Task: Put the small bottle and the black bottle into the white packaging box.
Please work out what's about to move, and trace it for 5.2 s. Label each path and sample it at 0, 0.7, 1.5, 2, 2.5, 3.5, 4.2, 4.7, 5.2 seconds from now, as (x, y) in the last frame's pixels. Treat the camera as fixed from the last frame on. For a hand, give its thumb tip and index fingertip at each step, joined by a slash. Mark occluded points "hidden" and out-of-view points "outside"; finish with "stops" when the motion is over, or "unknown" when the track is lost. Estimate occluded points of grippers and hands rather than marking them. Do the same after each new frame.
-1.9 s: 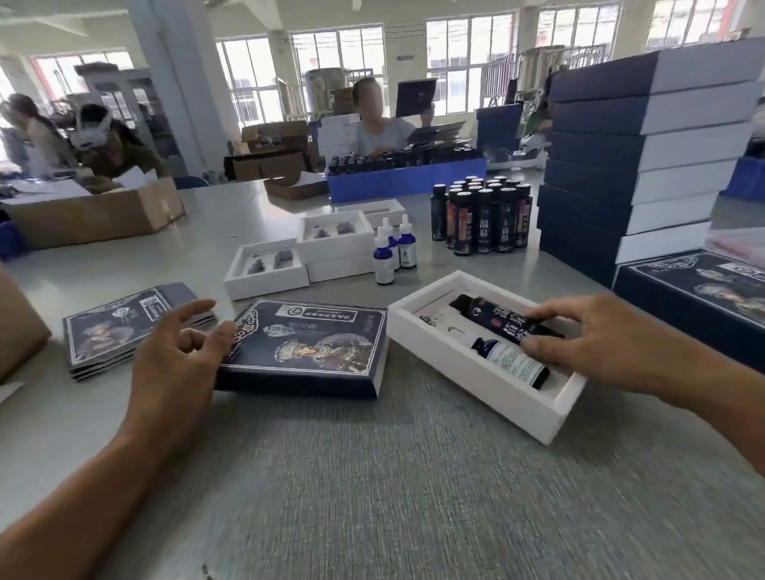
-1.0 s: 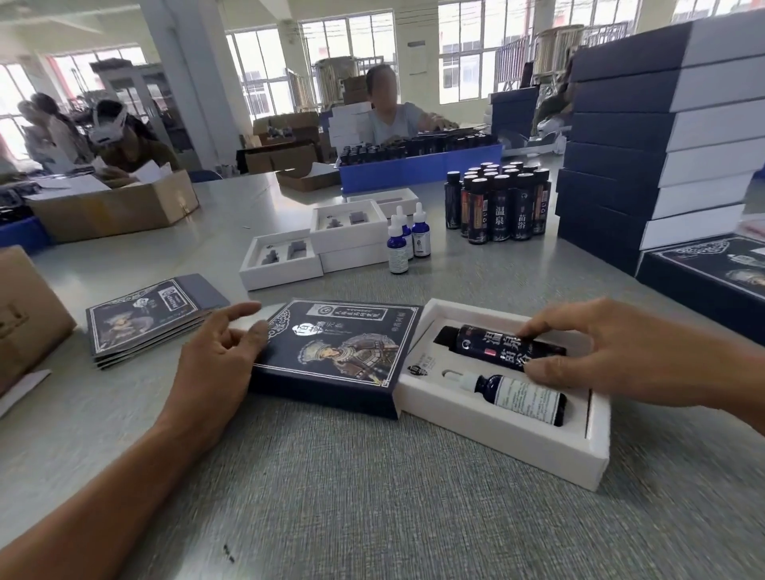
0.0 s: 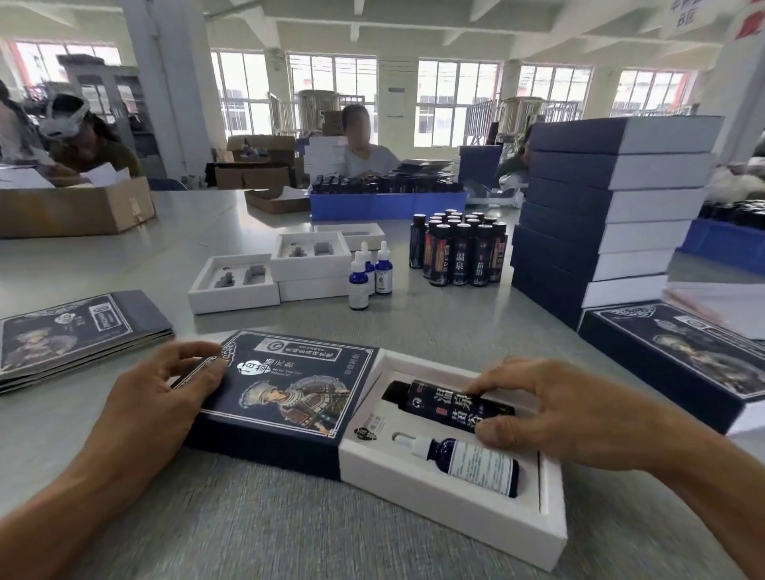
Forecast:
navy illustrated box sleeve: (285, 395) (282, 393) (287, 390) (284, 393) (293, 399) (335, 419) stops
white packaging tray: (454, 448) (450, 446) (457, 449) (455, 450) (463, 450) (491, 454) (456, 438) (440, 434) (437, 433)
black bottle: (448, 407) (449, 404) (447, 405) (443, 408) (446, 407) (471, 412) (438, 401) hidden hidden
small blue dropper bottle: (470, 463) (471, 462) (474, 462) (471, 464) (479, 465) (487, 460) (439, 445) hidden hidden
left hand: (225, 362)/(224, 345) (220, 358)/(210, 335) (229, 359)/(230, 343) (231, 357)/(231, 340) (232, 363)/(238, 356) (283, 392)/(288, 357) (288, 399)/(290, 358) (288, 401)/(289, 359) (290, 400)/(285, 352)
right hand: (473, 430)/(457, 398) (457, 423)/(453, 391) (467, 429)/(448, 394) (468, 431)/(447, 398) (466, 431)/(447, 396) (518, 417)/(523, 391) (465, 413)/(465, 389) (456, 430)/(447, 398) (452, 438)/(441, 402)

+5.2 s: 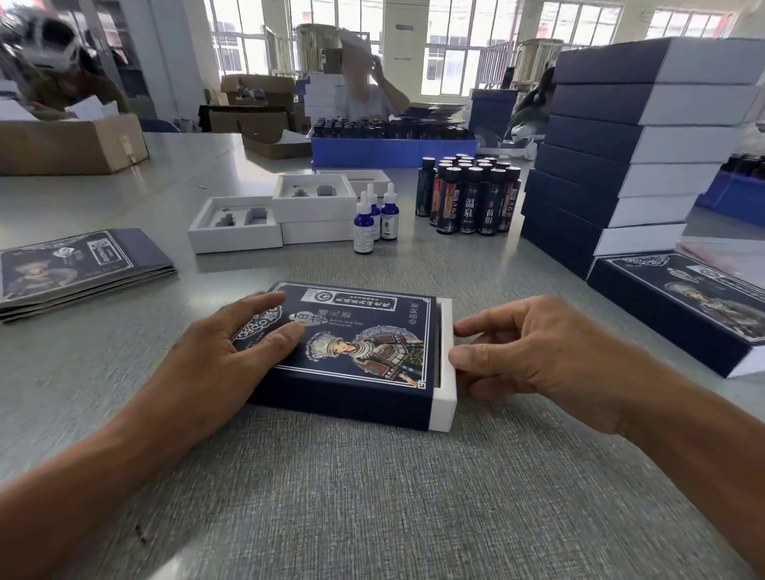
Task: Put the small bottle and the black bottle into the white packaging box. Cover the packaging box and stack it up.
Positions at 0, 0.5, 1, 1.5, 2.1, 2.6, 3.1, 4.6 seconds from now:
navy illustrated box sleeve: (342, 349) (344, 348) (351, 345) (351, 344) (354, 348) (355, 334) hidden (702, 283)
left hand: (297, 328)/(290, 284) (301, 328)/(294, 290) (305, 331)/(289, 280) (303, 330)/(287, 285) (302, 329)/(284, 277) (300, 320)/(288, 267) unknown
right hand: (459, 367)/(448, 336) (448, 374)/(434, 339) (435, 368)/(431, 337) (431, 357)/(423, 344) (430, 350)/(420, 352) (428, 326)/(433, 299) unknown

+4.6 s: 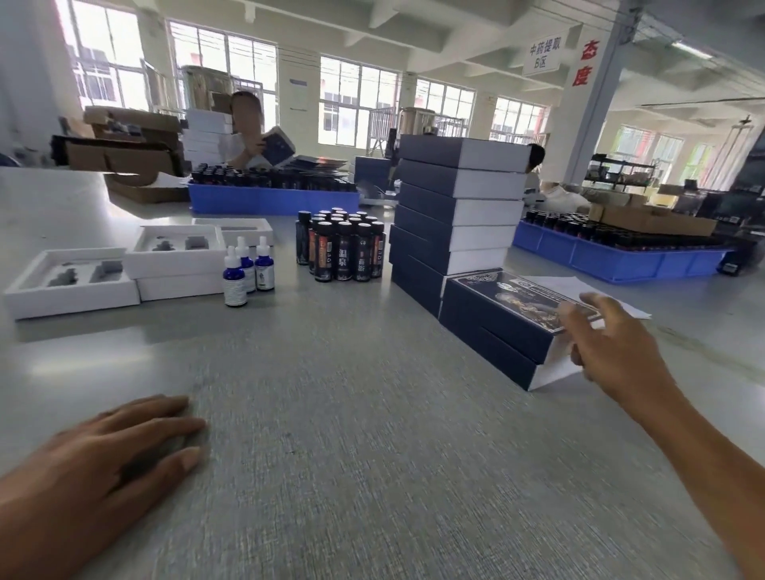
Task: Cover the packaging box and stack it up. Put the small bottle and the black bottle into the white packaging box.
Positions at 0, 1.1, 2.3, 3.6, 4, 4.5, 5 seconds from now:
navy illustrated box sleeve: (514, 313) (468, 300) stops
white packaging tray: (174, 249) (174, 244) (170, 381) (184, 381) (188, 396) stops
small blue dropper bottle: (234, 282) (234, 282) (234, 282) (230, 260) (185, 389) (203, 396) (201, 395)
left hand: (161, 486)/(179, 430) (171, 273)/(157, 239) (175, 407)/(196, 381) (111, 354)/(158, 350) (122, 367)/(155, 360) (123, 375)/(156, 365) (125, 377)/(156, 368)
right hand: (564, 302)/(570, 295) (311, 351)/(328, 359) (308, 358)/(326, 367) (207, 267)/(236, 267) (158, 400)/(200, 368) (183, 406)/(223, 380) (175, 408)/(230, 388)

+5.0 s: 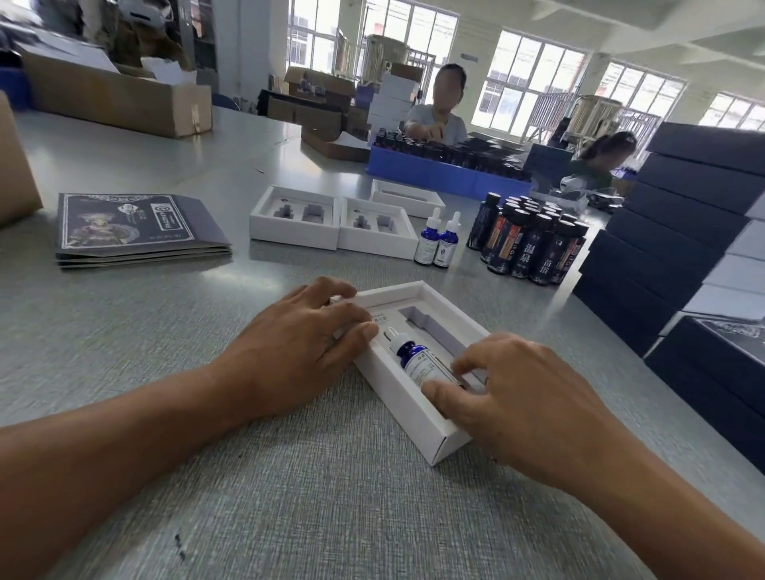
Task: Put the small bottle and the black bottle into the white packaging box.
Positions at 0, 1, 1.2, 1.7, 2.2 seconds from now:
right hand: (415, 375)/(446, 368) (429, 373)/(428, 347) (427, 372)/(423, 357) (426, 377)/(437, 349) (424, 381)/(446, 390)

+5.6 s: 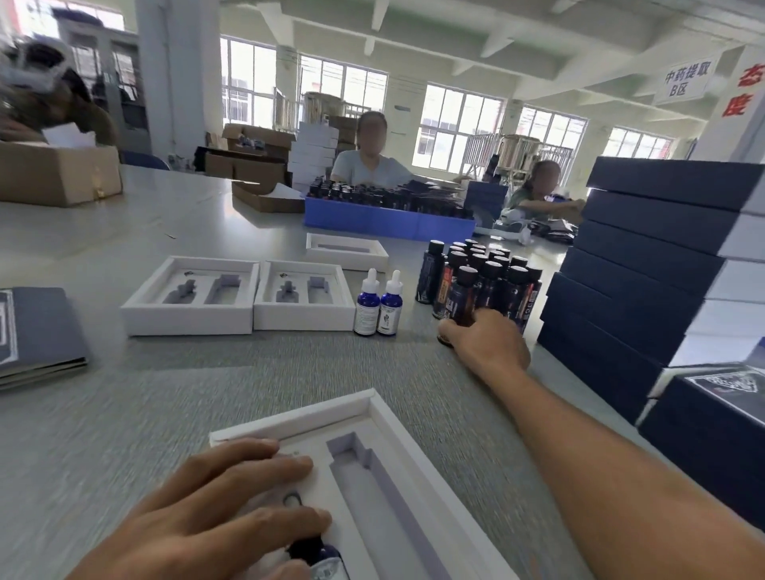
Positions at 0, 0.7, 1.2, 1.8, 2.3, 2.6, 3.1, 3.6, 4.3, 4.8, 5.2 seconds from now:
white packaging tray: (353, 502) outside outside outside outside outside outside outside outside outside outside
small blue dropper bottle: (320, 564) (320, 564) (320, 564) (320, 564) (320, 564) (320, 564) (320, 564) (320, 564) outside outside outside
black bottle: (458, 306) (564, 460) (563, 454) (415, 560) outside outside outside outside (456, 562) (451, 503) (459, 510)
navy illustrated box sleeve: (33, 329) (33, 329) (33, 329) (33, 329) (33, 329) (33, 329) (33, 329) (33, 329) (33, 329) (33, 329) outside
left hand: (311, 550)/(339, 527) outside/(344, 554) outside/(359, 575) outside/(346, 520) outside/(346, 524) outside/(346, 523) outside/(346, 521) outside/(346, 527) outside/(419, 567) outside/(438, 566) outside
right hand: (443, 319)/(461, 334) (536, 558)/(541, 470) (556, 508)/(546, 457) outside/(432, 469) outside/(409, 540) outside/(395, 527) outside/(389, 533) outside/(380, 541) outside/(474, 537) (514, 558)/(502, 492) unknown

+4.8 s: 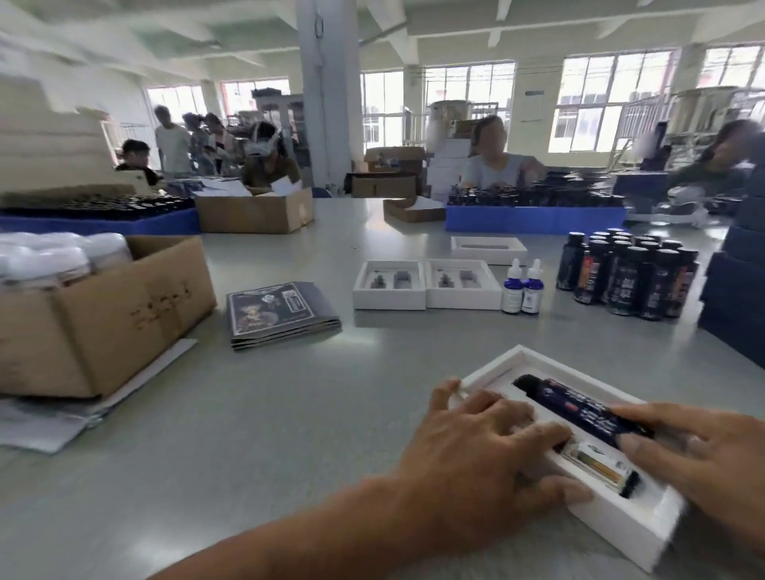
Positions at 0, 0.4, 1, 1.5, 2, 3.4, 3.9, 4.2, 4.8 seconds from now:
white packaging tray: (574, 445) (576, 443) (579, 441) (592, 438) (600, 442) (617, 424) (607, 437) (605, 444) (602, 452)
small blue dropper bottle: (595, 463) (603, 461) (615, 459) (634, 460) (635, 460) (651, 445) (642, 457) (640, 464) (628, 473)
black bottle: (580, 411) (585, 410) (594, 408) (613, 409) (611, 410) (635, 395) (621, 406) (616, 413) (604, 419)
navy illustrated box sleeve: (280, 309) (270, 305) (357, 345) (449, 383) (443, 370) (426, 365) (427, 368) (430, 371) (440, 375)
left hand: (584, 483)/(566, 420) (306, 329)/(282, 307) (390, 369)/(399, 364) (427, 372)/(425, 348) (406, 343)/(394, 317) (378, 329)/(364, 307) (379, 329)/(366, 308) (379, 331)/(366, 309) (384, 331)/(381, 322)

